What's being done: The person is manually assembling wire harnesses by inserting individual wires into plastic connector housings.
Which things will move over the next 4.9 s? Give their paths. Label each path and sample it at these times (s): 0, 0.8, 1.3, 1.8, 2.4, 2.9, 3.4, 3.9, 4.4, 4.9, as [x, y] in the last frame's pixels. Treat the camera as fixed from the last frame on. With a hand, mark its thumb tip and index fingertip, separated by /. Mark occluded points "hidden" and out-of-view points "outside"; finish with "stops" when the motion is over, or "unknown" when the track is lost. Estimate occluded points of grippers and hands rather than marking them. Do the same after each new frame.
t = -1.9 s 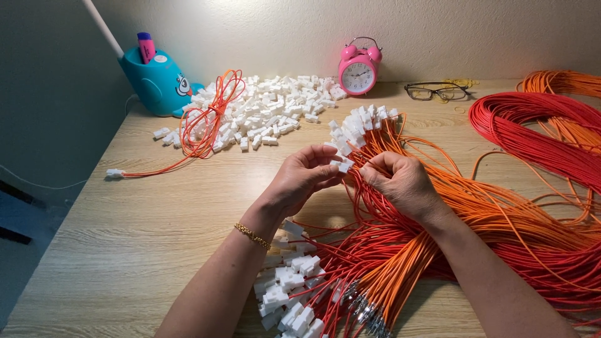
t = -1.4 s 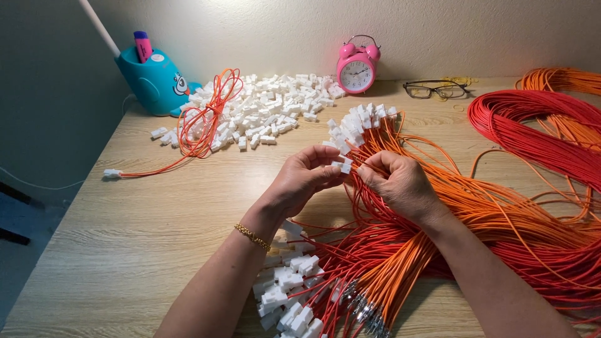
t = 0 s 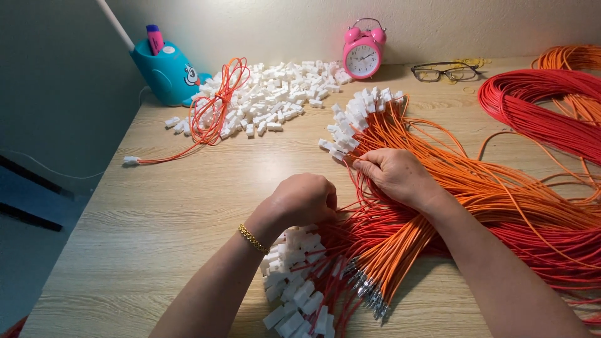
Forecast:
white connector on red wire: hidden hidden [325, 153] [331, 145] [335, 149] [338, 150] [340, 151] [345, 155] [330, 146] [323, 145]
left hand: [336, 216]/[332, 211] [335, 200]/[349, 196] [324, 155]/[328, 143] [328, 149]/[333, 136] [329, 143]/[336, 142] [333, 144]/[337, 143] [336, 147]/[340, 145] [344, 151]/[347, 148] [335, 147]/[330, 137] [330, 197]/[328, 192]
right hand: [358, 162]/[354, 167] [358, 162]/[357, 166] [358, 157]/[355, 166] [362, 152]/[362, 154] [364, 156]/[363, 156] [363, 157]/[364, 158] [362, 155]/[362, 155] [358, 156]/[358, 157] [336, 200]/[336, 202] [344, 210]/[347, 213]

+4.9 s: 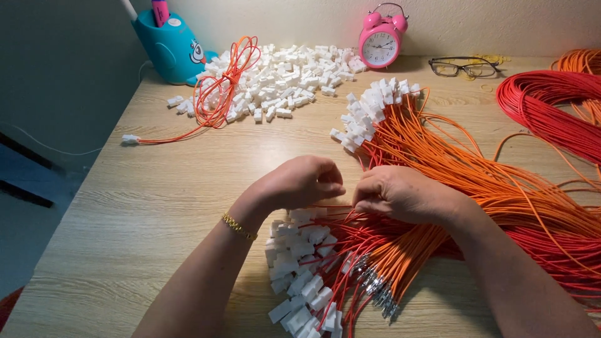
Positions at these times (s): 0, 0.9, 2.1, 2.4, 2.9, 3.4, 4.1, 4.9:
white connector on red wire: hidden hidden [331, 140] [330, 143] [342, 145] stops
few orange wires with metal terminals: hidden hidden hidden [421, 240] [396, 174] [387, 181] [413, 205] [401, 180]
left hand: [343, 190]/[340, 185] [328, 222]/[331, 219] [333, 141]/[336, 134] [332, 143]/[336, 138] [340, 147]/[343, 141] stops
right hand: [356, 205]/[359, 208] [350, 197]/[357, 203] [411, 242]/[409, 237] [423, 246]/[428, 247] [413, 178]/[408, 177] [392, 184]/[398, 200] [405, 210]/[401, 219] [400, 189]/[400, 198]

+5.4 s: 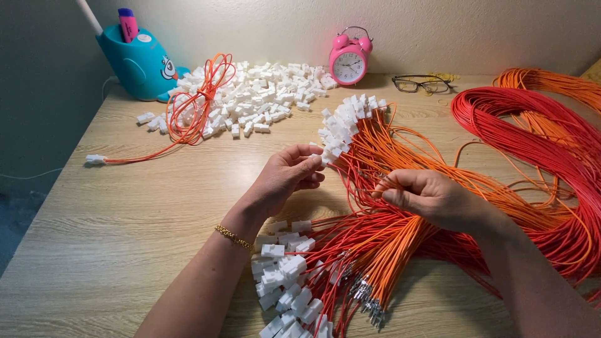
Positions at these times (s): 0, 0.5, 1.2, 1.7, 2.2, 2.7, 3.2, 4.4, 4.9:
few orange wires with metal terminals: [382, 187] [351, 161] [353, 147] [356, 150] [354, 149] [353, 149] [352, 154] stops
right hand: [380, 190]/[377, 203] [351, 168]/[350, 170] [355, 156]/[356, 155] [357, 160]/[356, 157] [358, 160]/[358, 156] [357, 159]/[356, 156] [356, 163]/[355, 161] [353, 162]/[350, 164] [353, 165]/[351, 166]

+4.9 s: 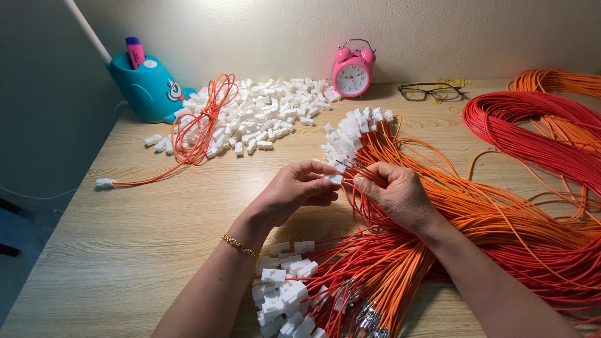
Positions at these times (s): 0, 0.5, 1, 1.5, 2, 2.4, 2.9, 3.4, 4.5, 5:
white connector on red wire: [335, 179] [333, 176] [335, 176] [337, 179] [341, 179] [332, 180] [319, 165] [319, 165] hidden hidden
few orange wires with metal terminals: [360, 171] [362, 168] [362, 169] [364, 169] [363, 172] [358, 185] [350, 229] [351, 206] [366, 161] [356, 185]
orange and red harness bundle with connectors: [377, 146] [377, 146] [377, 146] [377, 146] [377, 146] [377, 146] [377, 146] [374, 152] [405, 124] [402, 125]
red wire bundle with white connectors: [316, 273] [316, 273] [316, 273] [316, 273] [316, 273] [316, 273] [316, 273] [316, 279] [321, 225] [319, 228]
left hand: [332, 183]/[336, 171] [330, 180]/[333, 168] [332, 180]/[334, 169] [335, 183]/[337, 172] [337, 182]/[341, 172] [327, 182]/[329, 173] [318, 202]/[321, 197] [286, 296]/[279, 236] [318, 187]/[317, 171] [324, 195]/[323, 189]
right hand: [357, 183]/[355, 184] [361, 181]/[361, 182] [360, 181]/[359, 181] [357, 181]/[357, 178] [357, 179]/[355, 180] [360, 192]/[355, 197] [355, 241]/[353, 237] [353, 214]/[350, 182] [357, 170]/[364, 154] [361, 191]/[359, 192]

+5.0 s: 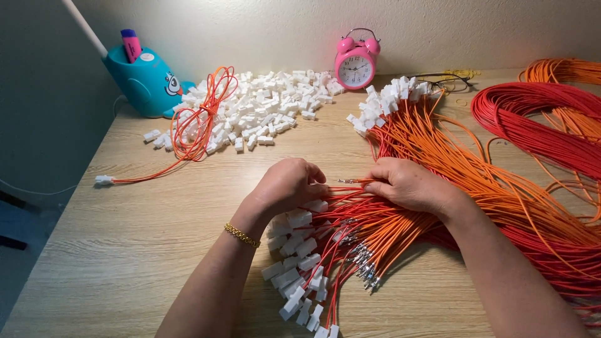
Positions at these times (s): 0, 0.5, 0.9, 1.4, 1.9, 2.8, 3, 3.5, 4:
white connector on red wire: hidden hidden [312, 185] [322, 167] [330, 145] [344, 154] stops
few orange wires with metal terminals: [360, 181] [360, 181] [367, 161] [379, 145] [384, 132] [375, 143] stops
left hand: [326, 191]/[325, 185] [325, 195]/[327, 188] [329, 202]/[327, 192] [319, 174]/[321, 165] [331, 152]/[333, 140] [343, 154]/[348, 147] [343, 153]/[347, 145] [341, 154]/[345, 147] [335, 150]/[343, 147]
right hand: [365, 187]/[362, 189] [370, 188]/[373, 186] [372, 172]/[368, 175] [379, 156]/[378, 166] [384, 137]/[384, 136] [374, 147]/[373, 142] [375, 154]/[374, 147] [378, 155]/[375, 149] [373, 150]/[378, 149]

